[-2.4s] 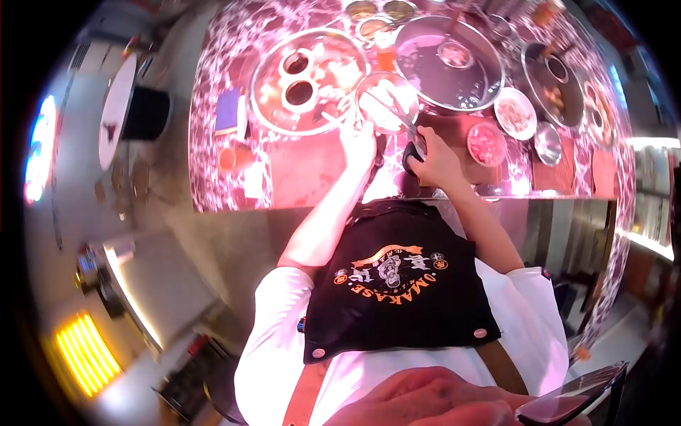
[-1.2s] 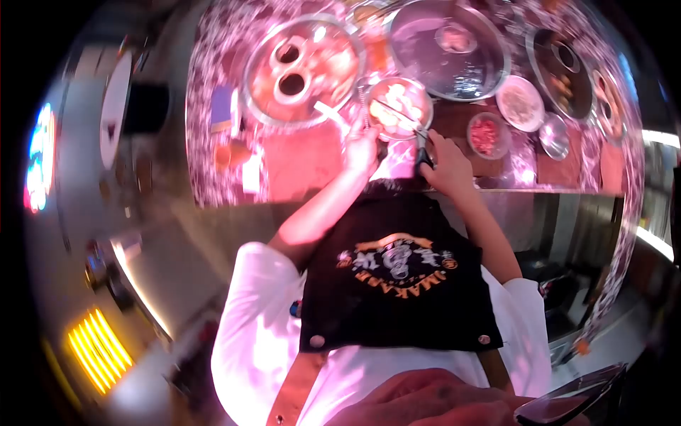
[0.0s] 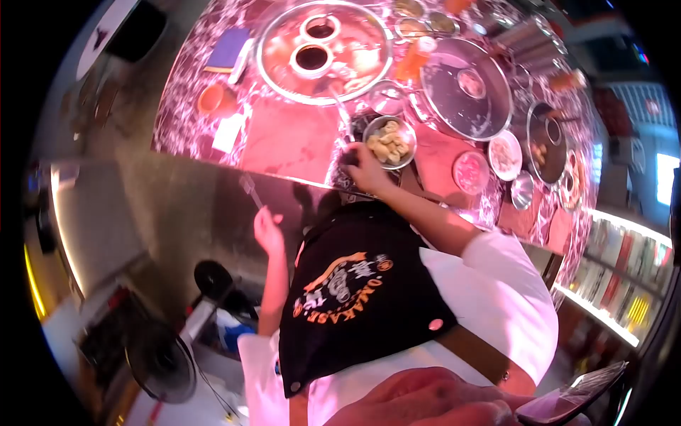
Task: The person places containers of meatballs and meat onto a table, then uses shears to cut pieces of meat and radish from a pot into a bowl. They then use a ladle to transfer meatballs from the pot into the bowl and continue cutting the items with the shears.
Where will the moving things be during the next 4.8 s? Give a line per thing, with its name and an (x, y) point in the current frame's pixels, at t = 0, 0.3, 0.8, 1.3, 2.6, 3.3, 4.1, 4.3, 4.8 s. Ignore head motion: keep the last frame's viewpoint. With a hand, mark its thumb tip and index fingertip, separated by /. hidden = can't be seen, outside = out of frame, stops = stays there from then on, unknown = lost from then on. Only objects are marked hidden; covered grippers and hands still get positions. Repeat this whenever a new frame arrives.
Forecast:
two-pronged metal fork: (253, 194) (251, 240) (220, 252) (240, 261) (258, 278) hidden hidden hidden hidden
shiny steel bowl for cut meat: hidden hidden hidden hidden hidden (295, 400) (295, 400) (288, 366) (277, 137)
left hand: (267, 210)/(269, 207) (259, 254)/(261, 250) (230, 265)/(232, 262) (247, 272)/(250, 272) (265, 282)/(266, 282) (276, 395)/(275, 396) (285, 409)/(289, 413) (248, 382)/(247, 384) (255, 167)/(255, 160)
right hand: (347, 167)/(350, 149) (331, 159)/(327, 148) (410, 164)/(416, 158) (415, 155)/(420, 153) (496, 91)/(498, 91) (266, 319)/(263, 316) (330, 183)/(330, 178) (326, 153)/(331, 140) (339, 146)/(340, 139)

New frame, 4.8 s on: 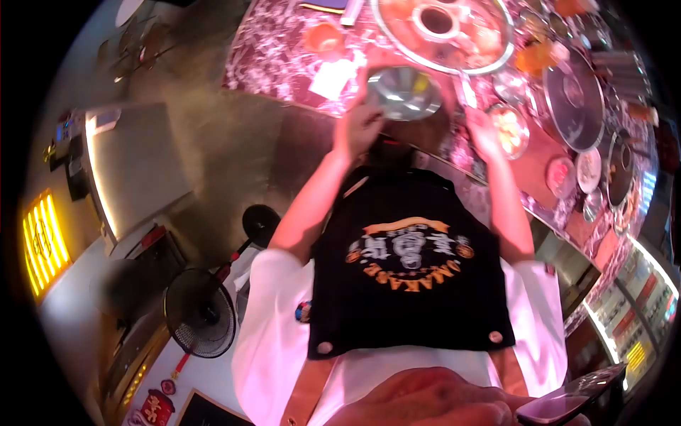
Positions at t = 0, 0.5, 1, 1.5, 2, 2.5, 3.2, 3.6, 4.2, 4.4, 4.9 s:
black-handled kitchen shears: (468, 98) (481, 138) (469, 129) (469, 120) (508, 42) (498, 25) (497, 28) (501, 30) (500, 22) stops
two-pronged metal fork: hidden (366, 104) (351, 107) (354, 104) (370, 71) (435, 4) hidden hidden outside outside (461, 3)
shiny steel bowl for cut meat: (404, 94) (419, 95) stops
left hand: (383, 120)/(382, 113) (356, 113)/(361, 105) (334, 114)/(335, 104) (337, 111)/(340, 101) (355, 88)/(356, 84) (425, 9)/(425, 7) outside (455, 1)/(456, 2) outside (451, 1)/(454, 1) (458, 4)/(458, 4)
right hand: (464, 120)/(463, 112) (471, 153)/(471, 150) (461, 139)/(459, 136) (465, 134)/(470, 128) (508, 54)/(521, 47) (502, 39)/(510, 28) (497, 37)/(510, 32) (500, 39)/(513, 36) (504, 29)/(513, 21) stops

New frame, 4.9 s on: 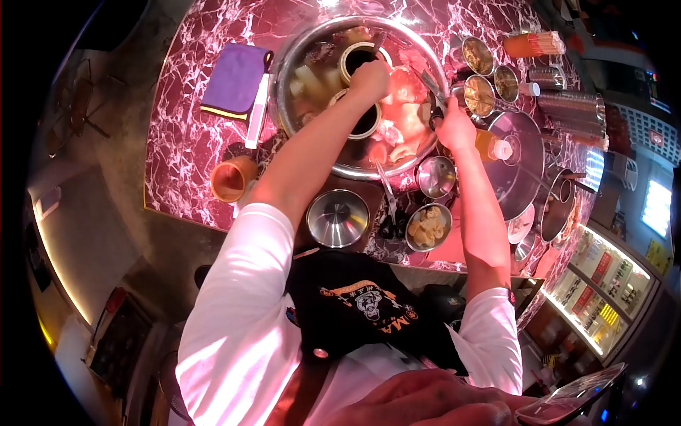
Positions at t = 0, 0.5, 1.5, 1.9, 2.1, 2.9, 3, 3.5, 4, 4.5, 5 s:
black-handled kitchen shears: (437, 98) (445, 130) (446, 164) (437, 156) (446, 192) (377, 263) (376, 265) (368, 257) (366, 254) (370, 259) (369, 252)
two-pronged metal fork: (389, 90) (393, 105) (386, 134) (384, 129) (366, 148) (311, 236) (309, 239) (315, 243) stops
left hand: (385, 81)/(386, 77) (383, 113)/(387, 108) (373, 142)/(375, 135) (374, 139)/(376, 133) (353, 158)/(361, 151) (303, 245)/(311, 240) (302, 247)/(309, 241) (304, 252)/(311, 246) (307, 253)/(314, 247) (307, 258)/(315, 252) (306, 256)/(312, 248)
right hand: (436, 120)/(449, 103) (439, 161)/(459, 141) (447, 195)/(461, 166) (442, 183)/(450, 162) (442, 227)/(459, 200) (397, 288)/(393, 262) (395, 294)/(397, 267) (389, 284)/(386, 260) (378, 283)/(382, 253) (377, 282)/(382, 252) (388, 277)/(384, 251)

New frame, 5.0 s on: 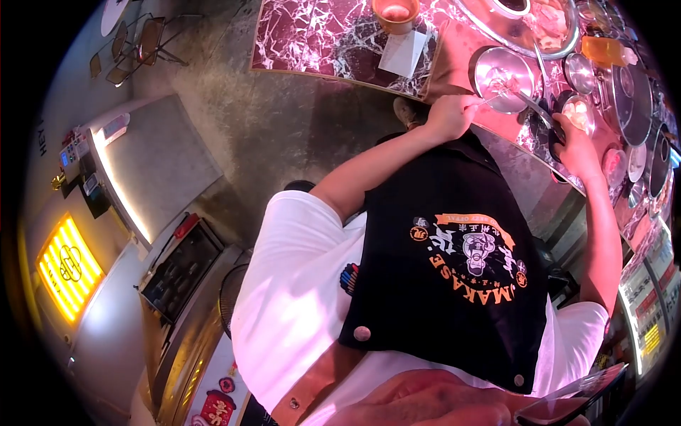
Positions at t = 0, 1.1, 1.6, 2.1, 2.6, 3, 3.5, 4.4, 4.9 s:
black-handled kitchen shears: (543, 115) (543, 112) (545, 119) (540, 116) (554, 132) (540, 112) (559, 126) (576, 94) (591, 92)
two-pronged metal fork: (490, 99) (479, 93) (486, 97) (488, 96) (485, 96) (492, 95) (489, 84) (475, 1) outside
left hand: (476, 107)/(481, 102) (469, 99)/(472, 97) (471, 101)/(475, 98) (475, 103)/(480, 97) (470, 103)/(471, 98) (481, 105)/(484, 102) (470, 89)/(471, 85) outside outside
right hand: (562, 146)/(557, 115) (551, 153)/(563, 121) (559, 153)/(558, 125) (543, 153)/(557, 123) (567, 171)/(568, 141) (542, 146)/(555, 120) (568, 164)/(569, 133) (586, 130)/(586, 100) (599, 124)/(599, 99)

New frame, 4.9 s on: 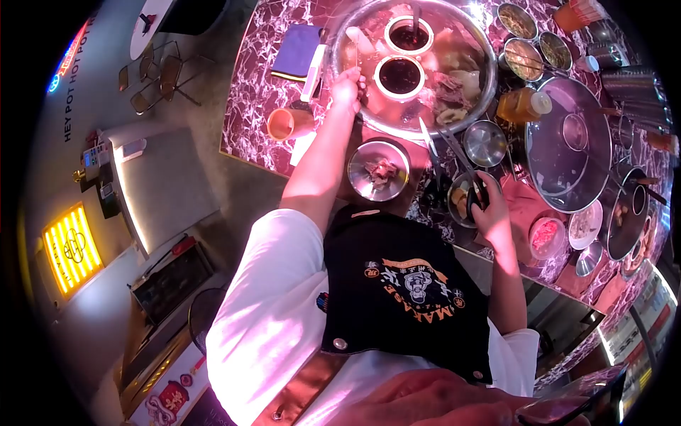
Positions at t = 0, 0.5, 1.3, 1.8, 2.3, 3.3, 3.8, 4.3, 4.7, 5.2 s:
black-handled kitchen shears: (468, 168) (464, 182) (474, 242) (484, 252) (492, 267) (491, 245) (503, 250) (486, 239) (423, 116) (361, 86)
two-pronged metal fork: (356, 62) (358, 91) (453, 204) (461, 200) (463, 203) (438, 212) (343, 86) (370, 57) (349, 65) (347, 87)
left hand: (357, 72)/(360, 69) (352, 107)/(357, 102) (442, 207)/(446, 205) (447, 203)/(452, 200) (450, 204)/(454, 201) (415, 212)/(418, 206) (331, 97)/(331, 94) (367, 68)/(370, 69) (348, 80)/(351, 76) (347, 104)/(349, 100)
right hand: (476, 203)/(480, 174) (463, 219)/(480, 192) (467, 268)/(484, 250) (478, 278)/(494, 260) (482, 290)/(498, 272) (491, 262)/(493, 248) (506, 272)/(508, 258) (479, 268)/(490, 243) (429, 150)/(443, 116) (376, 110)/(378, 82)

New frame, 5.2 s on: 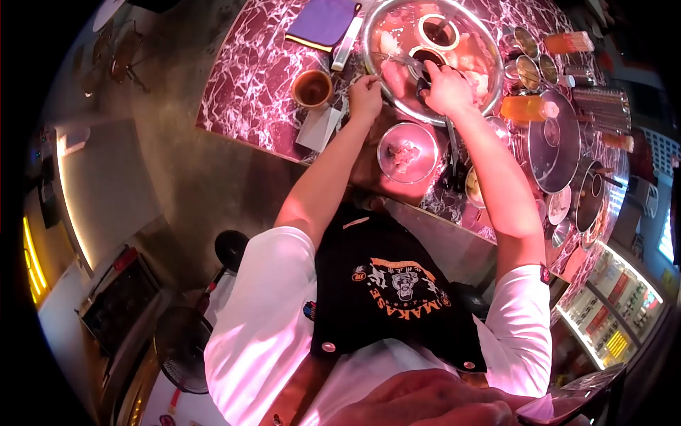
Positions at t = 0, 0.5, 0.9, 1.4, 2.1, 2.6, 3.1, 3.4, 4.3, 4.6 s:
black-handled kitchen shears: (415, 66) (452, 104) (516, 201) (519, 217) (520, 210) (521, 213) (523, 213) (520, 220) (439, 174) (439, 174)
two-pronged metal fork: (380, 66) (385, 70) (468, 166) (477, 190) (474, 191) (474, 195) (462, 202) (446, 198) (324, 157) (300, 130)
left hand: (377, 82)/(377, 79) (380, 86)/(384, 83) (449, 168)/(453, 168) (467, 194)/(469, 195) (466, 197)/(468, 196) (463, 202)/(465, 202) (443, 213)/(443, 211) (425, 216)/(425, 212) (316, 162)/(317, 160) (295, 152)/(298, 149)
right hand: (427, 91)/(432, 67) (460, 140)/(470, 107) (510, 230)/(528, 204) (516, 244)/(529, 221) (527, 231)/(530, 220) (528, 238)/(532, 215) (535, 231)/(532, 218) (519, 244)/(525, 222) (426, 191)/(437, 183) (426, 178)/(438, 172)

